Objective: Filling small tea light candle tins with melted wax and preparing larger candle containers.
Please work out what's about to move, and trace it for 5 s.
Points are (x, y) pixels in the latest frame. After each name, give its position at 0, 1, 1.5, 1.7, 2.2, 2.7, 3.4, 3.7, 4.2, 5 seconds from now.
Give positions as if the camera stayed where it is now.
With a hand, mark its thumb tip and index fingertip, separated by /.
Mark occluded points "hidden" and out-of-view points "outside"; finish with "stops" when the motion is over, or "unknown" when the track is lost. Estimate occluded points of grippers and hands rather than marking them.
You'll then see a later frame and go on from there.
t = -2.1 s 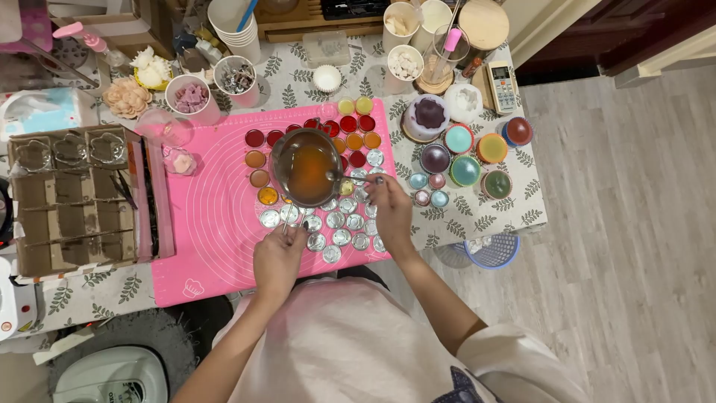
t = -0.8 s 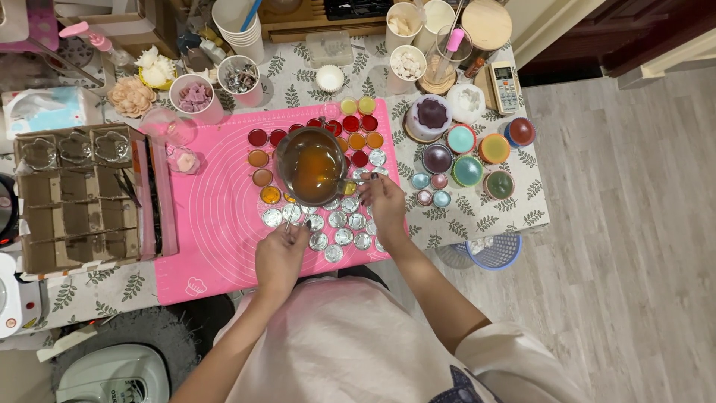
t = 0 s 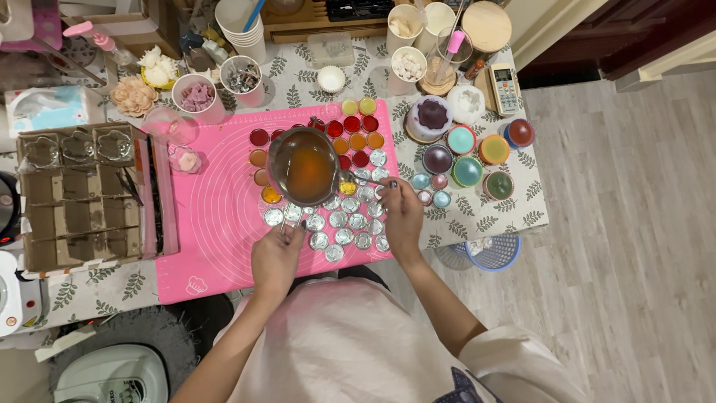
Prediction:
small steel wax melting pot: (304, 166) (305, 165) (310, 166) (307, 166) (305, 166) (326, 160) stops
small metal spoon: (365, 180) (374, 186) (345, 180) (349, 183) (369, 189) (361, 174) (385, 181) (383, 173) (364, 176) (389, 176)
left hand: (301, 230)/(295, 241) (301, 227)/(295, 240) (305, 230)/(300, 238) (302, 230)/(298, 237) (301, 229)/(294, 243) (315, 224)/(310, 233) stops
right hand: (393, 186)/(381, 183) (398, 190)/(386, 188) (372, 179)/(360, 178) (383, 183)/(371, 183) (390, 195)/(381, 192) (383, 173)/(371, 171) (415, 188)/(402, 185) (409, 182)/(397, 178) (390, 177)/(376, 176) (410, 186)/(399, 182)

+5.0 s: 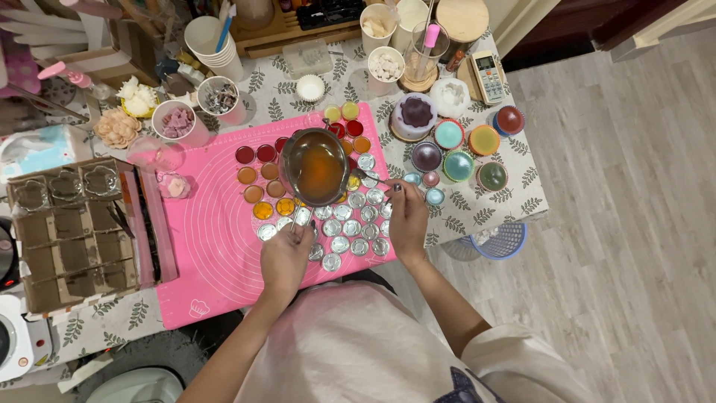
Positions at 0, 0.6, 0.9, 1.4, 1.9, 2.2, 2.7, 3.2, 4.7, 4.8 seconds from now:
small metal spoon: (376, 179) (357, 180) (375, 184) (367, 174) (354, 179) (376, 183) (368, 172) (356, 179) (373, 180) (377, 182)

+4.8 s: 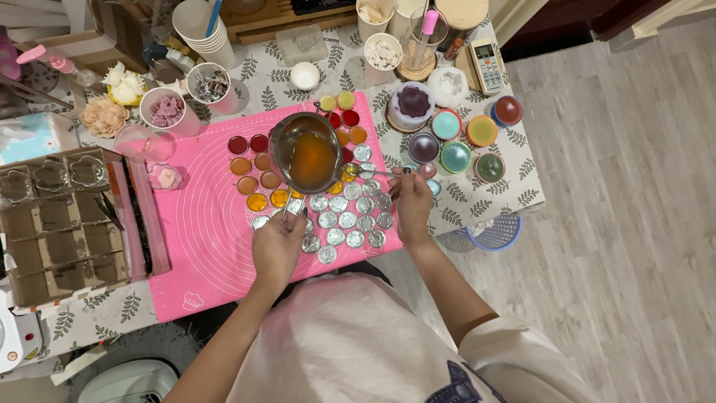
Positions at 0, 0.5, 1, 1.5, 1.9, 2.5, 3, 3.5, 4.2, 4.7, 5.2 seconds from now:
small steel wax melting pot: (305, 152) (302, 153) (298, 155) (282, 160) (277, 157) (265, 163) (253, 167) (251, 169) (247, 173) (235, 177) (257, 169)
small metal spoon: (374, 171) (368, 160) (342, 167) (360, 178) (357, 172) (307, 168) (336, 175) (328, 167) (306, 176) (314, 179) (302, 169)
left hand: (303, 217)/(297, 231) (299, 219)/(294, 233) (297, 221)/(291, 237) (284, 226)/(279, 239) (280, 225)/(278, 240) (271, 231)/(270, 246) (263, 233)/(263, 247) (262, 234)/(264, 250) (262, 238)/(260, 253) (250, 242)/(250, 256) (266, 237)/(265, 250)
right hand: (405, 173)/(393, 172) (397, 162)/(386, 160) (369, 163)/(357, 163) (388, 174)/(376, 175) (390, 171)/(377, 171) (330, 160)/(318, 163) (367, 166)/(356, 169) (354, 166)/(343, 163) (340, 165)/(328, 167) (335, 174)/(326, 176) (326, 160)/(315, 163)

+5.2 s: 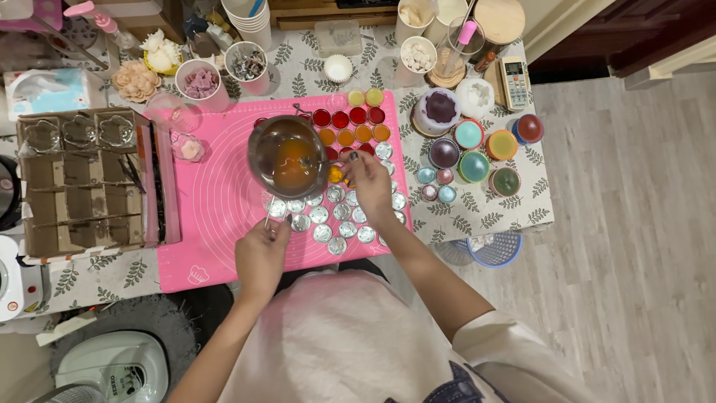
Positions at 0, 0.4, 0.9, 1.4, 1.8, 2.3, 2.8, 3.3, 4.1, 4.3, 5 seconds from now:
small steel wax melting pot: (288, 157) (301, 154) (288, 154) (296, 150) (303, 149) (343, 139) (369, 130) (358, 125) stops
small metal spoon: (329, 162) (352, 169) (366, 173) (379, 179) (392, 176) (390, 144) (397, 151) (412, 162) (390, 152) (394, 155) (414, 152)
left hand: (287, 224)/(282, 237) (298, 219)/(292, 231) (287, 219)/(283, 235) (295, 216)/(292, 230) (298, 216)/(294, 231) (329, 205)/(321, 215) (348, 192)/(339, 203) (344, 187)/(334, 199) stops
right hand: (355, 157)/(342, 159) (387, 167)/(375, 167) (393, 174)/(380, 173) (405, 180)/(394, 180) (415, 181)/(403, 179) (426, 147)/(413, 145) (429, 157)/(418, 156) (441, 171)/(431, 167) (419, 156)/(407, 154) (427, 164)/(416, 160) (439, 165)/(428, 159)

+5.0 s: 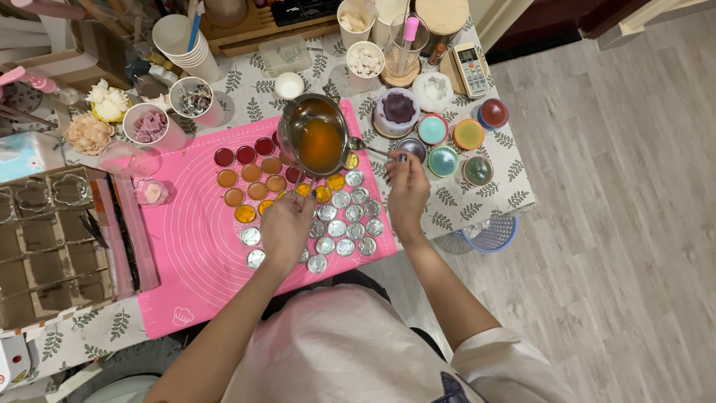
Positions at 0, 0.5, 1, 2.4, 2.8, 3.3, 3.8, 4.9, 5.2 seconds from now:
small metal spoon: (375, 150) (355, 153) (372, 161) (372, 153) (350, 151) (370, 156) (366, 149) (372, 158) (369, 144)
right hand: (402, 159)/(391, 155) (388, 156)/(377, 155) (393, 165)/(384, 161) (393, 160)/(385, 157) (376, 150)/(365, 149) (402, 162)/(391, 159) (392, 157)/(382, 152) (392, 165)/(384, 160) (393, 154)/(384, 147)

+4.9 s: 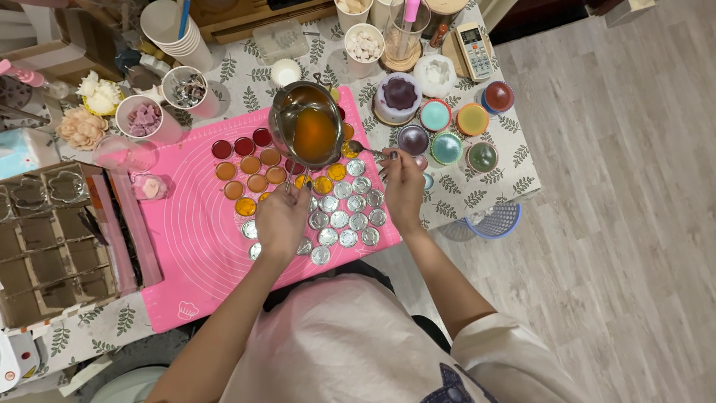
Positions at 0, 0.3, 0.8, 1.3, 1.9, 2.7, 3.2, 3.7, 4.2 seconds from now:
small steel wax melting pot: (307, 124) (306, 124) (309, 124) (306, 126) (319, 135) (317, 146) stops
small metal spoon: (373, 150) (369, 137) (354, 143) (374, 150) (360, 147) (381, 169) (361, 162) (374, 165) (371, 160)
left hand: (306, 190)/(299, 202) (306, 190)/(300, 202) (308, 191)/(302, 203) (305, 190)/(299, 203) (311, 204)/(304, 214) (313, 210)/(306, 221) stops
right hand: (393, 157)/(384, 153) (394, 146)/(384, 139) (389, 144)/(377, 143) (401, 154)/(390, 153) (396, 149)/(383, 148) (413, 173)/(401, 171) (388, 166)/(376, 164) (408, 171)/(396, 168) (399, 168)/(386, 164)

